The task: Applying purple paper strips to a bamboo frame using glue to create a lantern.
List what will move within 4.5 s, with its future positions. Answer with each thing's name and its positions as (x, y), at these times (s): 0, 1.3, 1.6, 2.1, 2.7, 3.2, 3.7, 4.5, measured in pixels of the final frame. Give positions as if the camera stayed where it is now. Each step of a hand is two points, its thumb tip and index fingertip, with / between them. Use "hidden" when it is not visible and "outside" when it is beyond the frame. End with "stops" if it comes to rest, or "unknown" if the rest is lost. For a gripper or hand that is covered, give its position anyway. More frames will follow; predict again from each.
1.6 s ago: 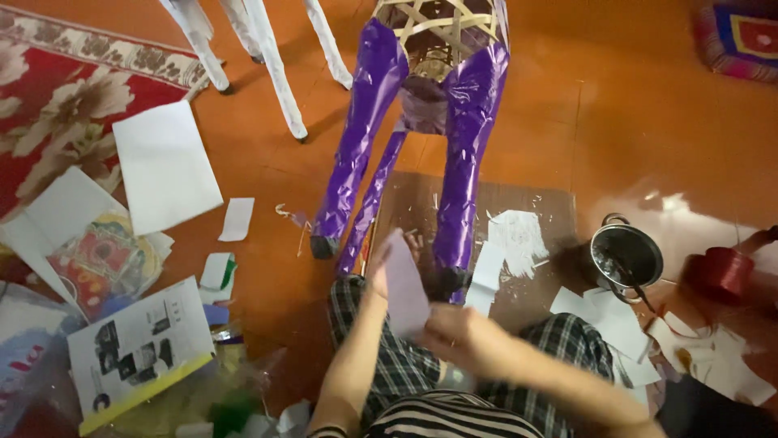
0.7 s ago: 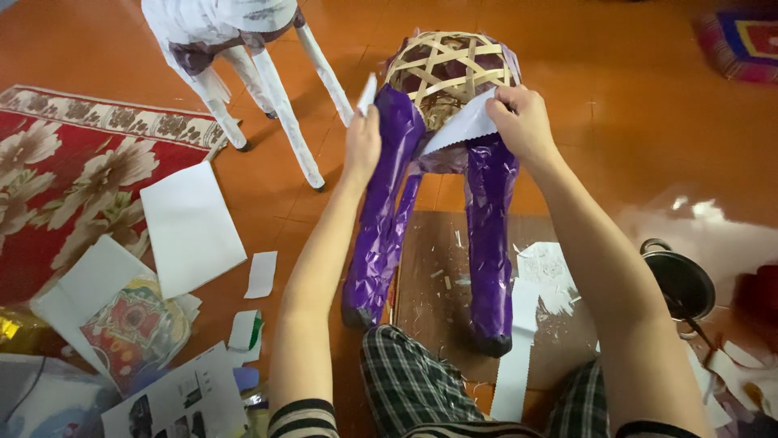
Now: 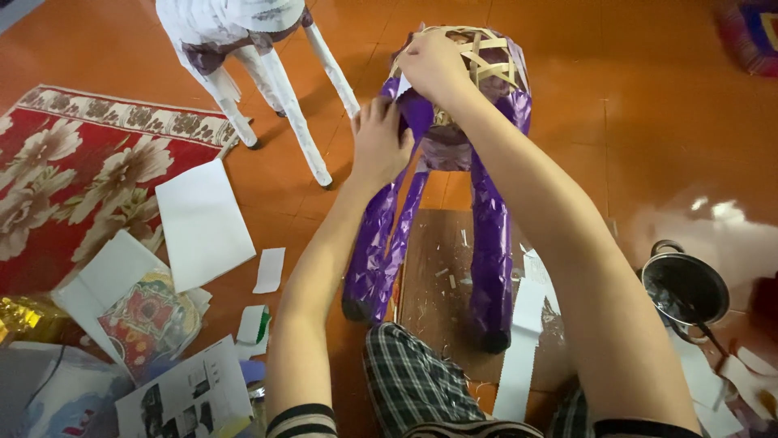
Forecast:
long purple paper strip with white back: (521, 350) (521, 350) (521, 350) (521, 350) (521, 350) (547, 320) (549, 312) (535, 313)
thin glue brush: (695, 319) (695, 319) (695, 319) (695, 319) (695, 319) outside (775, 270) (599, 317)
left hand: (412, 122)/(400, 106) (375, 96)/(400, 109) (369, 97)/(391, 106) (444, 330)/(444, 334) (497, 366)/(475, 343) (506, 357)/(499, 351) (508, 356)/(502, 350) (510, 355)/(506, 347)
right hand: (406, 57)/(415, 69) (389, 104)/(390, 76) (396, 78)/(408, 64) (522, 322)/(521, 321) (553, 290)/(555, 291) (676, 291)/(680, 292) (707, 309)/(703, 295) (591, 338)/(585, 327)

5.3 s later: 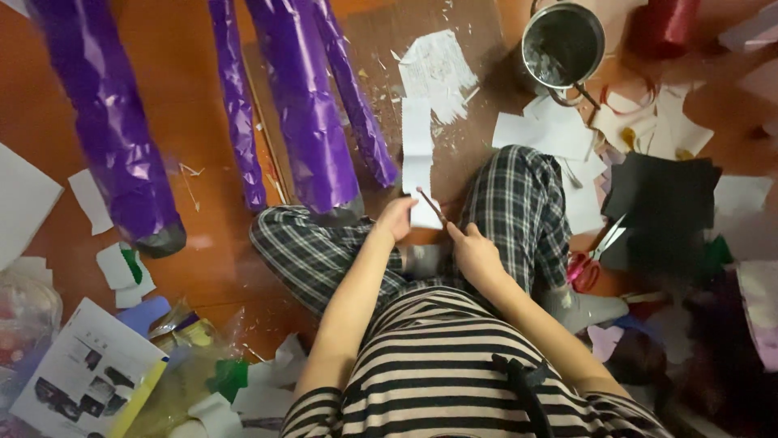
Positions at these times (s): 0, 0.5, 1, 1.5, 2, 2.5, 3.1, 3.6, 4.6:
long purple paper strip with white back: (418, 164) (452, 145) (480, 150) (496, 160) (509, 164) (463, 201) outside outside hidden
tapered purple paper strip with white back: hidden hidden hidden hidden hidden hidden hidden (518, 66) outside
thin glue brush: (433, 207) (479, 200) (539, 128) (573, 81) (600, 134) stops
left hand: (417, 197)/(425, 195) (416, 148)/(433, 141) (426, 155)/(444, 147) (426, 148)/(443, 137) (438, 129)/(456, 118) (421, 140)/(444, 119) (445, 263)/(438, 222) (234, 370)/(229, 362) outside
right hand: (462, 246)/(451, 220) (484, 252)/(478, 228) (530, 175)/(530, 153) (562, 116)/(560, 95) (483, 184)/(480, 155) (488, 172)/(476, 165) (447, 267)/(433, 265) (575, 30)/(555, 35) outside

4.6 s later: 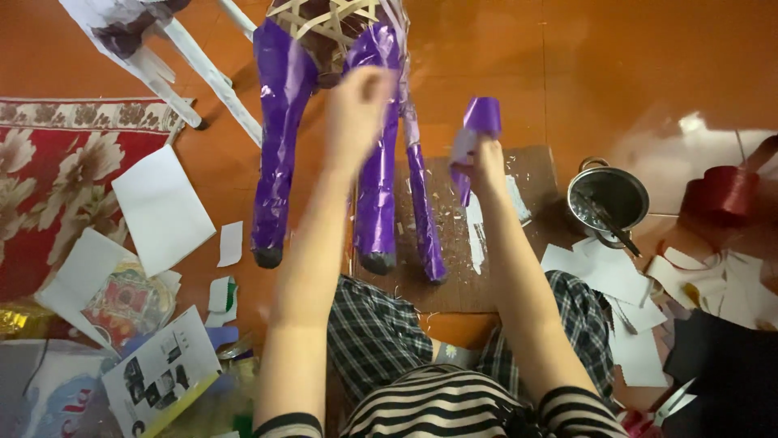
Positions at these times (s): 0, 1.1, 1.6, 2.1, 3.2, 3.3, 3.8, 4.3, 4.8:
bamboo animal frame with purple legs: (359, 97) (383, 108) (380, 112) (351, 120) (347, 119) (348, 119) (362, 119) stops
long purple paper strip with white back: hidden (339, 106) (330, 90) (345, 75) (355, 77) (356, 76) (367, 79) hidden hidden
tapered purple paper strip with white back: (474, 131) hidden (436, 82) (403, 74) (385, 47) (390, 47) (404, 47) (400, 56) (395, 51)
left hand: (396, 92)/(395, 86) (352, 102)/(349, 97) (350, 91)/(337, 80) (363, 87)/(364, 89) (386, 92)/(368, 52) (388, 94)/(369, 53) (393, 152)/(333, 122) (400, 200)/(356, 165) (403, 203)/(363, 165)
right hand: (480, 123)/(467, 136) (432, 83)/(411, 83) (427, 85)/(407, 89) (397, 91)/(402, 64) (386, 67)/(395, 70) (395, 63)/(397, 76) (408, 57)/(403, 77) (417, 66)/(417, 61) (396, 39)/(386, 53)

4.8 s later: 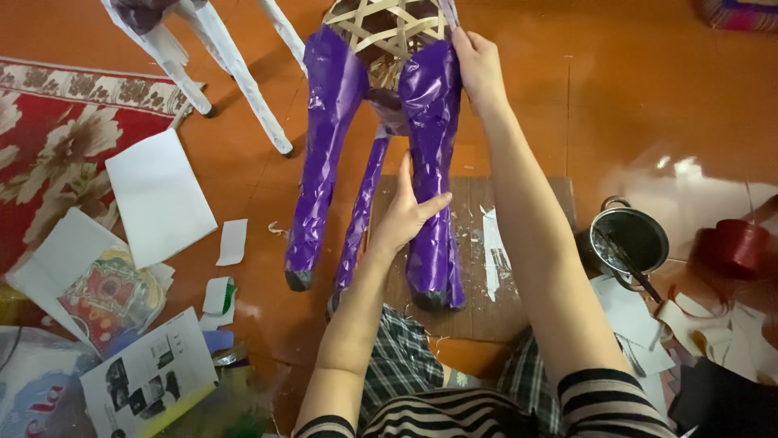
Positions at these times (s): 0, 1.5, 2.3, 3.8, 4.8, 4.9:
bamboo animal frame with purple legs: (395, 112) (400, 95) (411, 90) (357, 304) stops
left hand: (448, 194)/(405, 153) (341, 30)/(340, 17) (332, 21)/(335, 22) (244, 346)/(234, 337) outside outside
right hand: (457, 30)/(443, 43) (448, 260)/(465, 206) (453, 258)/(469, 203) (501, 274)/(503, 275) (450, 292)/(446, 279) (449, 294)/(444, 286)

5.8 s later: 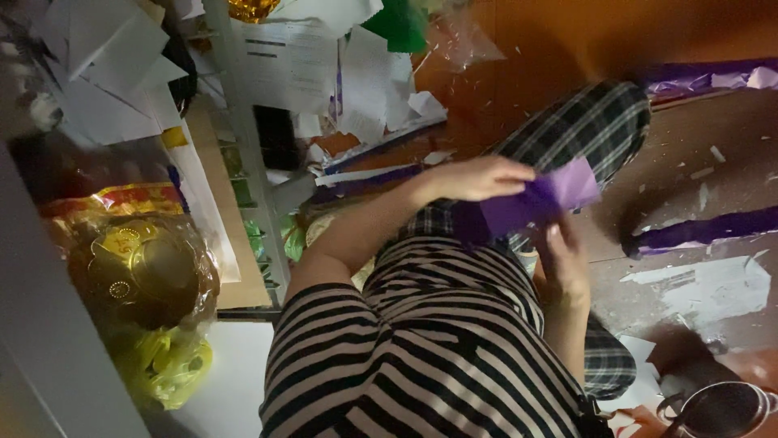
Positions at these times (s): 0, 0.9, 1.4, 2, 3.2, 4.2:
rectangular purple paper piece: (529, 201) (459, 132) stops
rectangular purple strip with white back: hidden hidden hidden (534, 90) (472, 114) (472, 114)
white sheet with printed lines: (286, 67) (286, 67) (286, 67) (286, 67) (286, 67) (245, 74)
left hand: (521, 190)/(539, 181) (455, 57)/(450, 37) outside (516, 120)/(519, 111) (381, 88)/(367, 58) (302, 79)/(263, 49)
right hand: (552, 221)/(540, 206) (528, 170)/(539, 152) (522, 171)/(532, 153) (533, 161)/(543, 138) (547, 166)/(558, 140) (550, 165)/(555, 147)

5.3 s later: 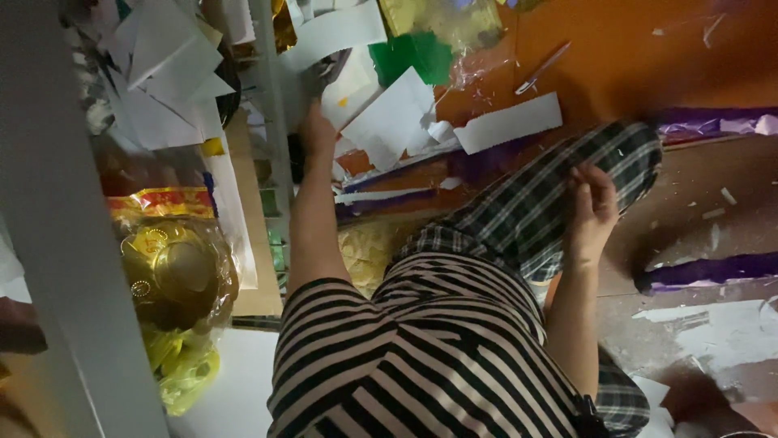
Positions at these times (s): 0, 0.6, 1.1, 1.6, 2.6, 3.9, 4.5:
white sheet with printed lines: (304, 85) (289, 110) hidden hidden hidden hidden hidden
left hand: (318, 113)/(314, 94) (450, 137)/(458, 116) outside outside outside outside outside
right hand: (587, 184)/(591, 167) (565, 225)/(560, 212) outside outside outside outside outside

